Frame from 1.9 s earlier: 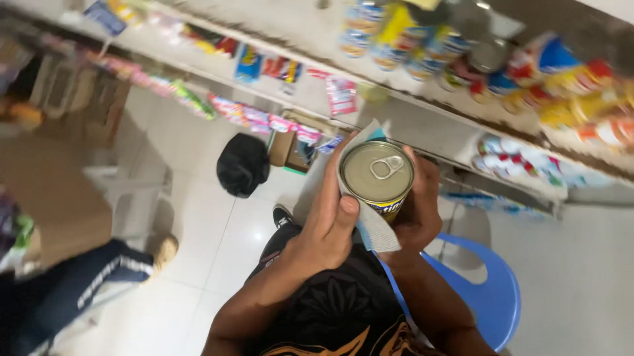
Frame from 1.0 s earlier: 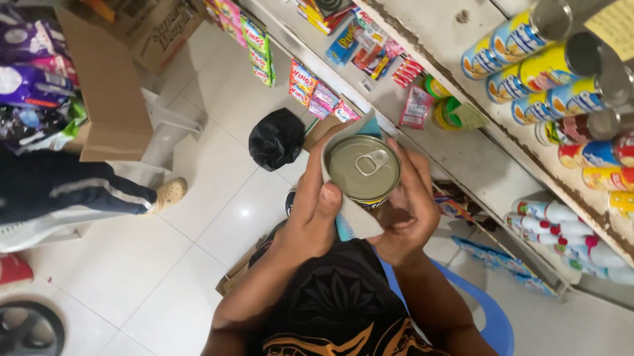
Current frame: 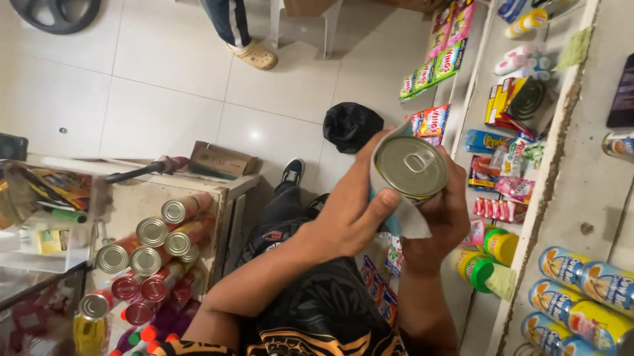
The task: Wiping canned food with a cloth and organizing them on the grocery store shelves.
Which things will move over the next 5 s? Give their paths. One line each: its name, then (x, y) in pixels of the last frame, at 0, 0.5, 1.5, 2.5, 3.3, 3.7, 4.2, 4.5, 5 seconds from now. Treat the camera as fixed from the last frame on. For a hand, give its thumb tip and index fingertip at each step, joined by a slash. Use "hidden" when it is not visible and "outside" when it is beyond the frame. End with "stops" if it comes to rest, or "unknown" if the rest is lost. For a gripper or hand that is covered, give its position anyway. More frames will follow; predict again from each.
yellow-labeled pull-tab can: (409, 169) (390, 183) (437, 227) (428, 242) (426, 256) (412, 245) (415, 259) (443, 287) (427, 285)
gray and blue cloth: (394, 208) (360, 201) (400, 250) (389, 273) (380, 282) (371, 272) (404, 259) (399, 292) (379, 292)
left hand: (393, 197)/(389, 127) (359, 185)/(397, 127) (415, 231)/(447, 185) (390, 245)/(432, 198) (389, 261)/(430, 215) (382, 248)/(426, 206) (397, 245)/(442, 219) (406, 275)/(450, 247) (388, 258)/(440, 248)
right hand: (387, 193)/(440, 156) (365, 201)/(417, 179) (413, 256)/(464, 232) (403, 275)/(470, 254) (386, 286)/(466, 268) (371, 269)/(451, 257) (363, 277)/(438, 261) (410, 316)/(480, 304) (381, 305)/(467, 303)

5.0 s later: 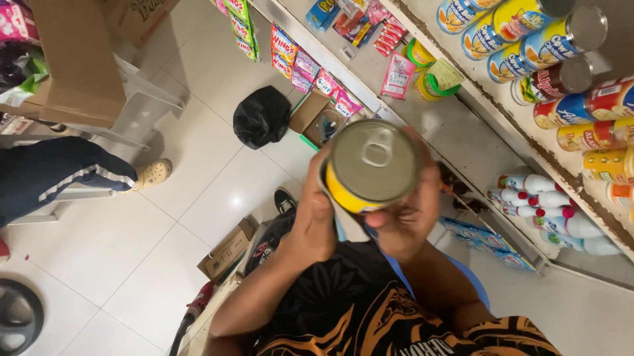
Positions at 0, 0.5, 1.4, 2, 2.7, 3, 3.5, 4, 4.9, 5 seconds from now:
yellow-labeled pull-tab can: (371, 168) (358, 168) (345, 172) (354, 195) (338, 206) (356, 177) (392, 122) (381, 105) (360, 133) (363, 135)
gray and blue cloth: (345, 220) (337, 207) (306, 143) (304, 154) (311, 181) (312, 184) (362, 146) (368, 96) (335, 146) (336, 148)
left hand: (313, 198)/(345, 137) (316, 179)/(340, 131) (357, 207)/(343, 151) (366, 231)/(349, 169) (276, 213)/(309, 160) (294, 179)/(335, 133) (376, 155)/(365, 86) (361, 83)/(371, 53) (331, 153)/(331, 95) (332, 158)/(335, 101)
right hand: (368, 218)/(415, 136) (329, 194)/(364, 139) (330, 205)/(347, 136) (335, 221)/(352, 154) (319, 237)/(346, 164) (343, 222)/(358, 142) (393, 170)/(391, 88) (385, 152)/(382, 83) (347, 173)/(389, 113) (349, 176)/(392, 118)

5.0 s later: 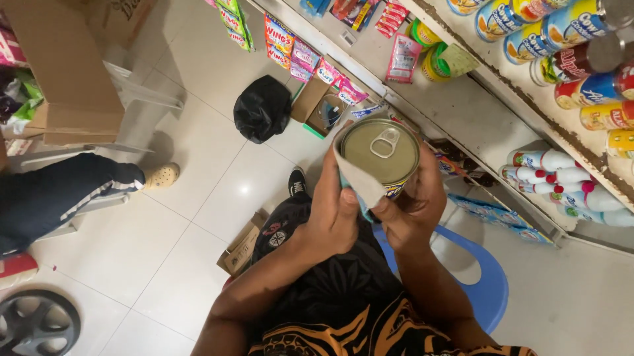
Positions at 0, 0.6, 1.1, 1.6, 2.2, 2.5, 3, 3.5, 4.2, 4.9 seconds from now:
yellow-labeled pull-tab can: (380, 157) (391, 164) (388, 162) (383, 177) (391, 173) (403, 166) (402, 167) (409, 168) (381, 174) (395, 164)
gray and blue cloth: (356, 179) (361, 165) (370, 183) (357, 172) (365, 170) (378, 174) (385, 179) (386, 176) (358, 174) (374, 175)
left hand: (354, 193)/(349, 125) (357, 184)/(347, 119) (366, 201)/(352, 130) (354, 195)/(348, 134) (357, 200)/(348, 133) (370, 199)/(359, 131) (358, 199)/(378, 132) (352, 209)/(367, 136) (345, 197)/(349, 132) (374, 202)/(356, 133)
right hand: (370, 203)/(410, 134) (362, 211)/(389, 138) (374, 209)/(405, 144) (356, 220)/(386, 150) (365, 219)/(395, 152) (378, 211)/(416, 147) (381, 211)/(416, 149) (389, 214)/(428, 147) (358, 213)/(392, 153) (374, 208)/(410, 149)

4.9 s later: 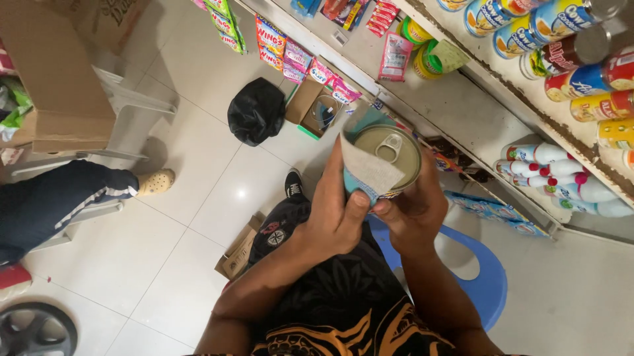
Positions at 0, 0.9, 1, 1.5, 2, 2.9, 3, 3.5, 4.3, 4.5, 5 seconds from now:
yellow-labeled pull-tab can: (387, 158) (394, 159) (391, 161) (389, 162) (383, 169) (399, 176) (396, 174) (395, 182) (392, 180) (393, 181) (381, 191)
gray and blue cloth: (366, 169) (368, 180) (368, 183) (367, 184) (363, 190) (393, 153) (390, 153) (391, 155) (387, 156) (388, 157) (368, 168)
left hand: (367, 196)/(347, 128) (354, 193)/(355, 136) (357, 186)/(353, 136) (363, 187)/(354, 134) (349, 196)/(351, 129) (398, 200)/(395, 147) (401, 200)/(392, 141) (403, 205)/(400, 151) (390, 196)/(389, 153) (389, 198)/(390, 152) (338, 198)/(365, 135)
right hand: (368, 203)/(402, 142) (383, 207)/(422, 143) (382, 207)/(415, 141) (370, 200)/(408, 147) (366, 207)/(405, 153) (380, 206)/(414, 156) (381, 210)/(411, 155) (380, 210)/(408, 159) (374, 205)/(404, 155) (374, 210)/(408, 157) (367, 214)/(407, 167)

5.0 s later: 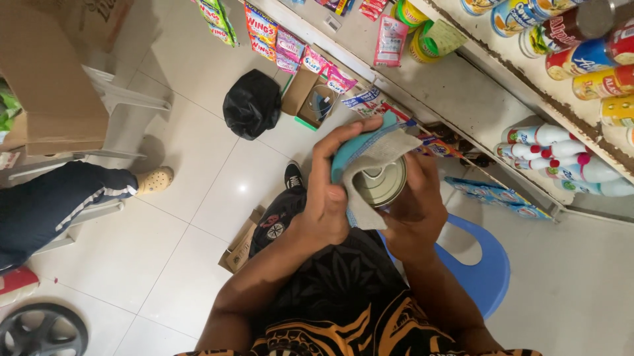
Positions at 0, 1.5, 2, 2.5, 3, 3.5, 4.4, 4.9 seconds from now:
yellow-labeled pull-tab can: (379, 181) (409, 154) (379, 160) (385, 149) (410, 124) (419, 117) (413, 124) (419, 150)
gray and blue cloth: (365, 157) (376, 167) (358, 176) (364, 168) (383, 111) (393, 110) (379, 123) (392, 147)
left hand: (333, 190)/(360, 123) (373, 189)/(361, 116) (375, 192)/(367, 120) (381, 184)/(380, 117) (397, 172)/(413, 125) (384, 167)/(381, 80) (380, 159)/(375, 100) (407, 180)/(399, 112)
right hand: (366, 204)/(405, 154) (376, 211)/(439, 136) (357, 213)/(392, 137) (360, 200)/(397, 124) (389, 173)/(423, 92) (401, 159)/(435, 86) (395, 166)/(427, 95) (406, 183)/(427, 130)

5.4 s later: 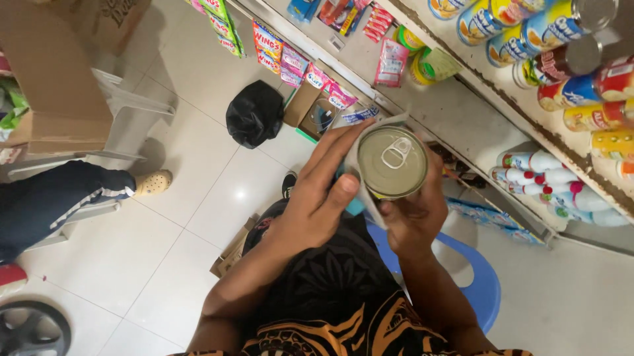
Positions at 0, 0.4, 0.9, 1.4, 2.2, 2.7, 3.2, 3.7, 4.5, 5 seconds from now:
yellow-labeled pull-tab can: (392, 163) (366, 175) (356, 183) (385, 177) (362, 182) (365, 174) (368, 157) (365, 171) (375, 183) (368, 193)
gray and blue cloth: (357, 178) (328, 182) (334, 201) (359, 189) (338, 200) (338, 186) (337, 169) (342, 194) (345, 193) (331, 201)
left hand: (356, 177)/(370, 126) (336, 197)/(342, 130) (313, 193)/(346, 135) (330, 182)/(372, 128) (345, 225)/(334, 130) (319, 220)/(335, 128) (321, 204)/(339, 138) (326, 227)/(333, 141) (313, 219)/(356, 146) (313, 217)/(345, 137)
right hand: (380, 201)/(417, 141) (354, 211)/(390, 151) (341, 201)/(381, 161) (370, 194)/(409, 153) (346, 212)/(387, 155) (348, 221)/(392, 149) (354, 186)/(401, 141) (345, 206)/(388, 146) (354, 221)/(401, 151) (358, 237)/(397, 161)

